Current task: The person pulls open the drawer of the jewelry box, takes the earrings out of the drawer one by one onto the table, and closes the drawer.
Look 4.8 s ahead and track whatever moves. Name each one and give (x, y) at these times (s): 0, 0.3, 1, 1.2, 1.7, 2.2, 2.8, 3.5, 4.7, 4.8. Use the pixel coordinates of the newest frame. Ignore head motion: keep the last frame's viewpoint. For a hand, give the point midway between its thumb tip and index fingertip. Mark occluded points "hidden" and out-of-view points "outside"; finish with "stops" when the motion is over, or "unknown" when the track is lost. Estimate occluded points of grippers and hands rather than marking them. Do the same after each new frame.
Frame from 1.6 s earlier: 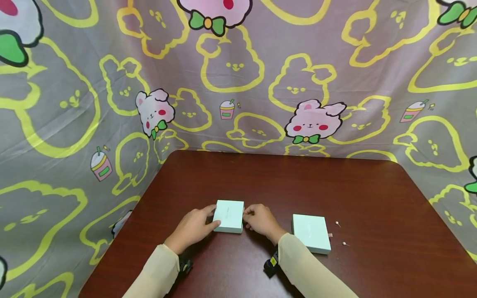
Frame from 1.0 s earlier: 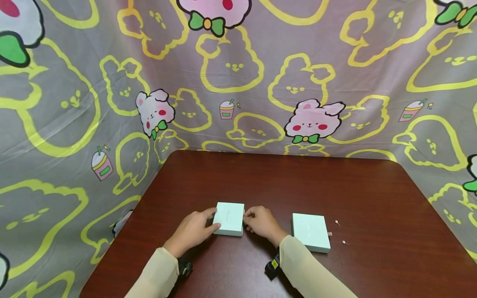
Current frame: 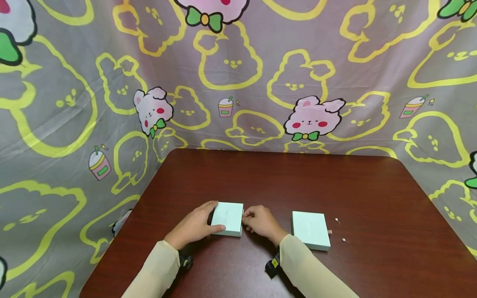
right hand: (242, 221) (242, 221) (243, 222) (243, 222) (243, 222) (244, 221) (244, 221) (247, 220) (254, 220) (255, 220)

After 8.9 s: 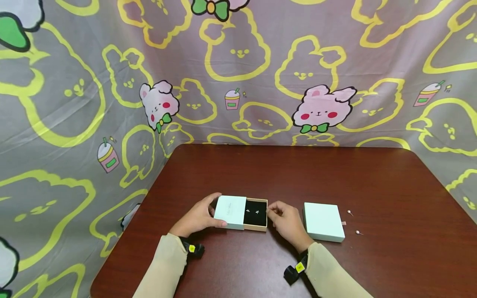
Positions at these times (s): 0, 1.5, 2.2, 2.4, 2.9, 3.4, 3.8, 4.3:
right hand: (266, 212) (260, 207) (259, 208) (258, 208) (255, 209) (255, 211) (254, 213) (253, 216)

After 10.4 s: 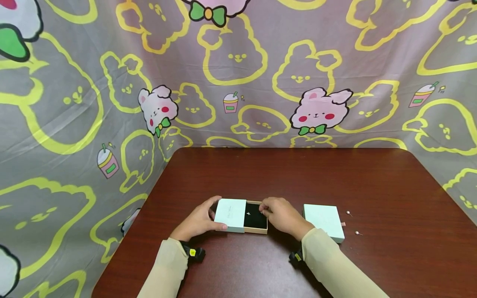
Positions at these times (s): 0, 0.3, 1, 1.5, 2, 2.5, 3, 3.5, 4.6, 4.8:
small silver earring: (260, 211) (261, 211) (264, 210) (269, 209) (272, 209) (274, 208) (277, 209) stops
right hand: (261, 212) (262, 212) (266, 211) (269, 209) (271, 208) (275, 207) (278, 208) (280, 208) (278, 213) (278, 212)

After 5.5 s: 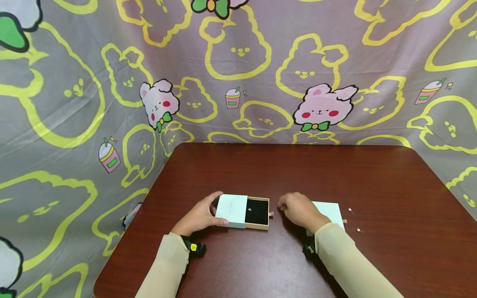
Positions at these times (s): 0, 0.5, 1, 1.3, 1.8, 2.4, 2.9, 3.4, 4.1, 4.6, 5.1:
right hand: (280, 208) (279, 208) (280, 207) (281, 207) (281, 206) (283, 205) (282, 202) (276, 201) (267, 201) (263, 203) (260, 203)

